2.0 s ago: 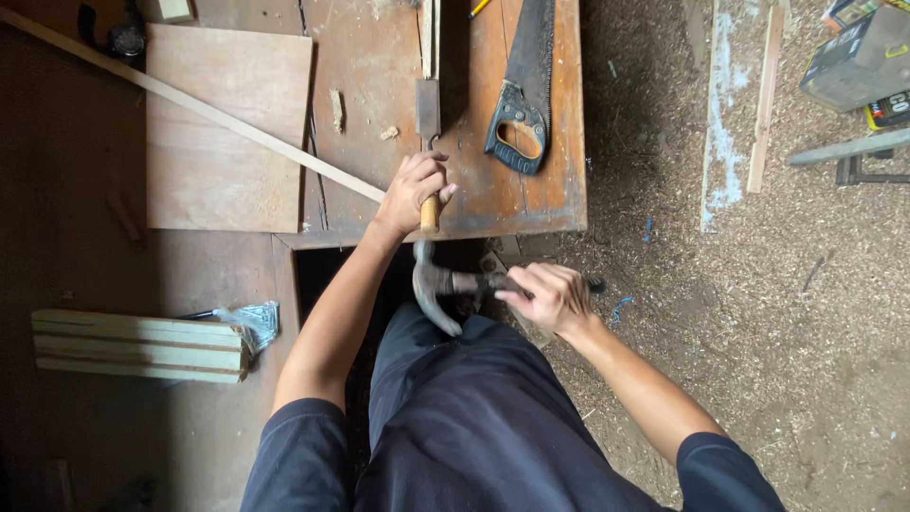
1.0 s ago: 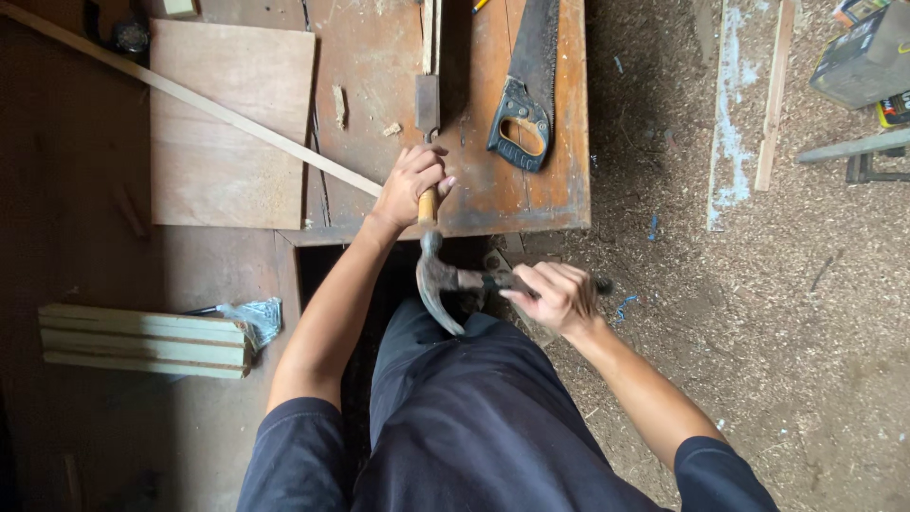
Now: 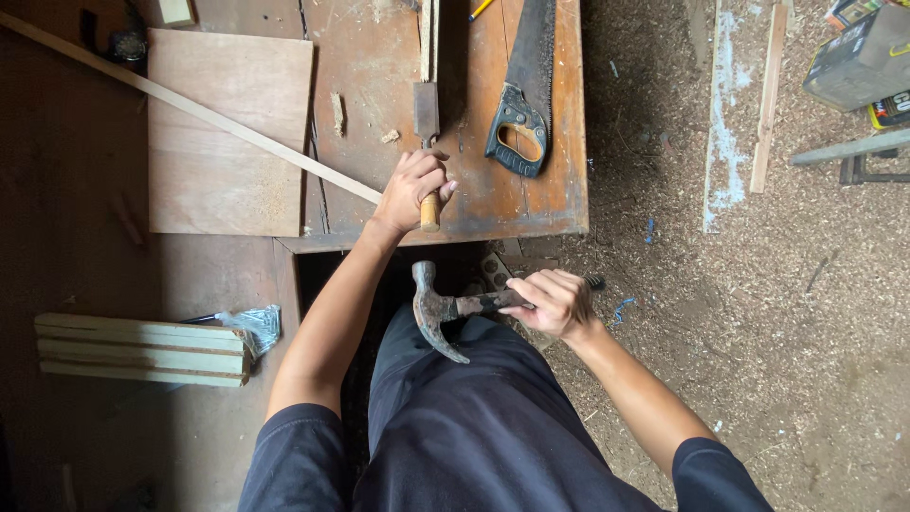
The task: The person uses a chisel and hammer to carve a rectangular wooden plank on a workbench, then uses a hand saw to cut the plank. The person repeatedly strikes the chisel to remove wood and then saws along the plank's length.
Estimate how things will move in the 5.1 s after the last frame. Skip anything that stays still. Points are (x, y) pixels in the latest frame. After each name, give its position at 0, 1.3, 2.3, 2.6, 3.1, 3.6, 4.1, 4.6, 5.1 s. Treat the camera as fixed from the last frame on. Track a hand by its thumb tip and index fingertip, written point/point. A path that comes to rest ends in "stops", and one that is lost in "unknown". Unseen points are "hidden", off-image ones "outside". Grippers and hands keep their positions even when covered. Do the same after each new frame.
claw hammer: (481, 303) (483, 297) (478, 291) (493, 281) (513, 235) (502, 208) (502, 179) (502, 177) (494, 168)
wooden-handled chisel: (428, 154) (425, 154) (425, 154) (421, 151) (414, 163) (379, 139) (400, 133) (394, 77) (356, 92)
left hand: (455, 185)/(439, 187) (452, 185)/(434, 188) (454, 183)/(436, 185) (449, 182)/(433, 185) (441, 186)/(423, 185) (375, 151)/(384, 159) (406, 147)/(402, 158) (397, 58)/(403, 87) (354, 63)/(367, 84)
right hand: (502, 307)/(512, 281) (502, 302)/(518, 277) (495, 299)/(516, 282) (509, 295)/(524, 284) (522, 251)/(526, 253) (509, 224)/(516, 231) (509, 197)/(515, 207) (508, 193)/(514, 205) (497, 186)/(505, 200)

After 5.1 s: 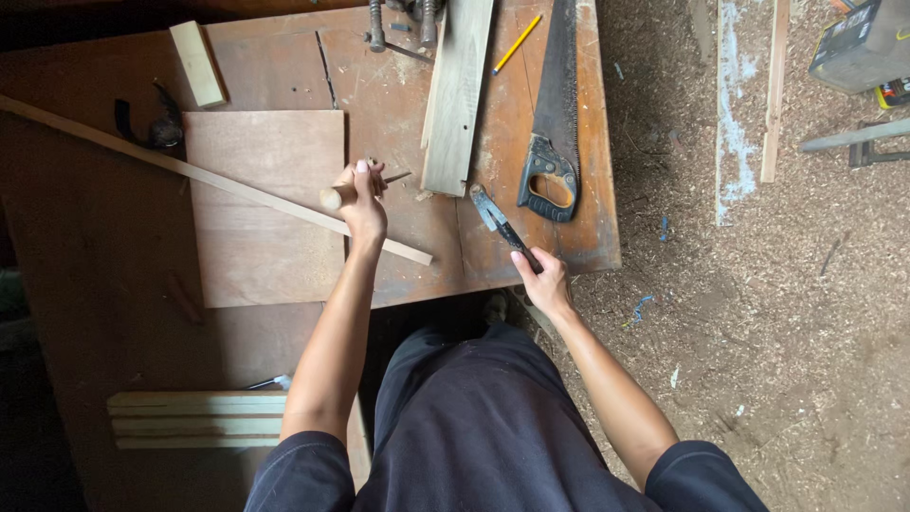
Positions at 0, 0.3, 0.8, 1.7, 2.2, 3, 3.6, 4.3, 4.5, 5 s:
claw hammer: (509, 233) (495, 201) (462, 116) (500, 169) (520, 179) (649, 89) (580, 122) (566, 150) (611, 117) (513, 163)
wooden-handled chisel: (365, 188) (364, 163) (352, 147) (422, 152) (462, 140) (470, 138) (486, 145) (477, 145) (457, 146) (418, 158)
pale wooden plank with blue dot: (458, 88) (458, 88) (455, 71) (486, 108) (493, 104) stops
left hand: (360, 161)/(375, 177) (372, 141)/(371, 156) (355, 132)/(355, 145) (432, 145)/(429, 148) (478, 133)/(463, 155) (487, 134)/(480, 156) (498, 141)/(492, 157) (491, 142)/(487, 161) (468, 140)/(468, 154) (430, 149)/(430, 165)
right hand: (514, 254)/(523, 263) (494, 225)/(512, 240) (428, 169)/(484, 155) (482, 214)/(514, 212) (520, 211)/(525, 221) (656, 140)/(664, 156) (595, 169)/(604, 164) (582, 181)/(580, 183) (593, 177)/(584, 201) (500, 198)/(513, 212)

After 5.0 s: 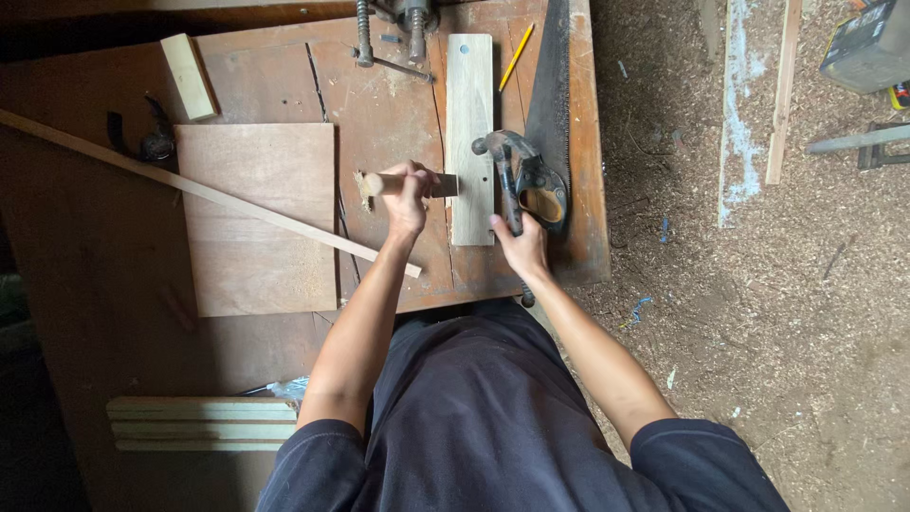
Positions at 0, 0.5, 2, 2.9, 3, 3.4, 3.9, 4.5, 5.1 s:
claw hammer: (508, 182) (498, 175) (570, 316) (491, 325) (494, 343) (520, 354) (502, 311) (488, 315) (507, 343)
wooden-handled chisel: (408, 185) (423, 203) (440, 222) (443, 228) (442, 227) (445, 230) (445, 225) stops
pale wooden plank with blue dot: (471, 138) (473, 130) (449, 153) stops
left hand: (420, 174)/(421, 191) (437, 195)/(428, 212) (457, 219)/(446, 226) stops
right hand: (495, 219)/(508, 232) (476, 219)/(499, 223) (576, 324)/(598, 317) (510, 335)/(521, 329) (508, 344)/(525, 342) (522, 338)/(533, 342) (520, 328)/(532, 333) (511, 333)/(524, 332) (510, 341)/(531, 342)

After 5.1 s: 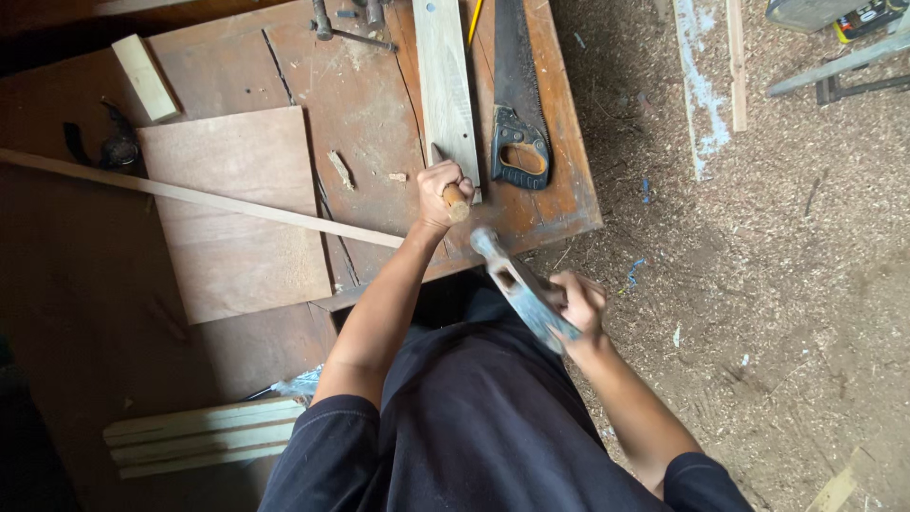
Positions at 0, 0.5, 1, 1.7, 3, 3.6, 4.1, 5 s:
claw hammer: (529, 292) (505, 281) (524, 273) (509, 270) (512, 268) (482, 261) (515, 283) (512, 247)
wooden-handled chisel: (448, 182) (447, 182) (445, 178) (444, 179) (436, 161) stops
left hand: (467, 176)/(453, 186) (463, 174)/(452, 183) (463, 173)/(449, 182) (459, 168)/(448, 180) (456, 154)/(441, 163) stops
right hand: (533, 287)/(553, 288) (528, 294)/(545, 290) (537, 284)/(554, 286) (529, 290)/(544, 285) (532, 292)/(544, 290) (509, 286)/(521, 283) (518, 289)/(535, 283) (513, 275)/(519, 268)

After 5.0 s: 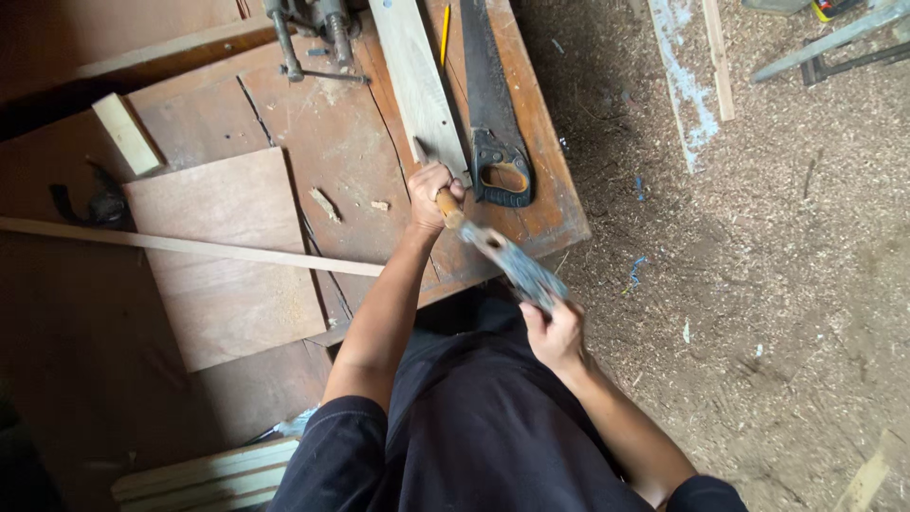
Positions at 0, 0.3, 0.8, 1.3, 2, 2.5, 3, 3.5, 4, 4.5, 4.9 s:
claw hammer: (520, 270) (511, 270) (521, 289) (513, 263) (533, 267) (492, 250) (518, 222) (448, 211) (447, 208) (453, 214) (434, 182)
wooden-handled chisel: (437, 185) (439, 183) (434, 180) (435, 180) (436, 187) (433, 180) (336, 201) (329, 160) (316, 174) (335, 193) (334, 206)
left hand: (459, 179)/(445, 190) (458, 177)/(444, 189) (454, 178)/(441, 191) (453, 180)/(438, 192) (453, 178)/(439, 191) (454, 185)/(442, 194) (354, 194)/(355, 210) (348, 144)/(355, 159) (342, 173)/(345, 191) (363, 180)/(361, 198) (382, 276)/(366, 233)
right hand: (525, 298)/(530, 289) (525, 292)/(539, 291) (520, 298)/(535, 296) (524, 297)/(534, 284) (524, 291)/(529, 287) (517, 287)/(528, 285) (527, 267)/(524, 283) (478, 249)/(484, 264) (479, 252)/(484, 266) (479, 255)/(490, 270) (470, 231)/(474, 230)

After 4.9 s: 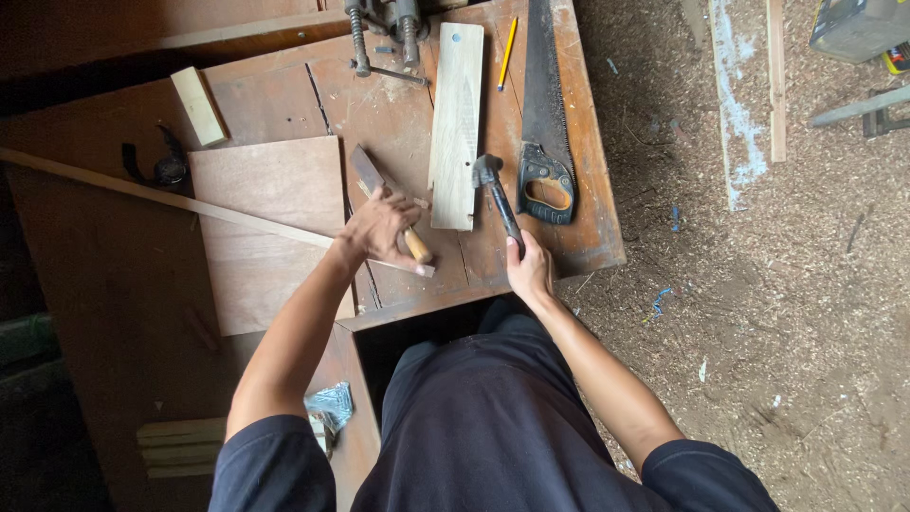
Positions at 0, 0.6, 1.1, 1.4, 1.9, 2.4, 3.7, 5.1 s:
claw hammer: (502, 203) (411, 186) (470, 111) stops
pale wooden plank with blue dot: (456, 127) (456, 127) (485, 93) (469, 85) (469, 79) (610, 107) (627, 98) (641, 95)
hand saw: (543, 104) (543, 104) (543, 104) (536, 98) (572, 131) (672, 121) (667, 71) (618, 44)
left hand: (420, 272)/(408, 227) (428, 251)/(422, 259) (464, 210)/(435, 197) (462, 209)/(408, 176) (426, 204)/(379, 165) (474, 197)/(490, 140) (561, 92)/(546, 60) (570, 97)/(551, 69)
right hand: (510, 238)/(514, 237) (436, 226)/(430, 198) (484, 214)/(477, 195) (503, 210)/(518, 181) (562, 215)/(573, 203) (642, 212)/(647, 204) (655, 167)/(650, 169) (594, 102)/(594, 120)

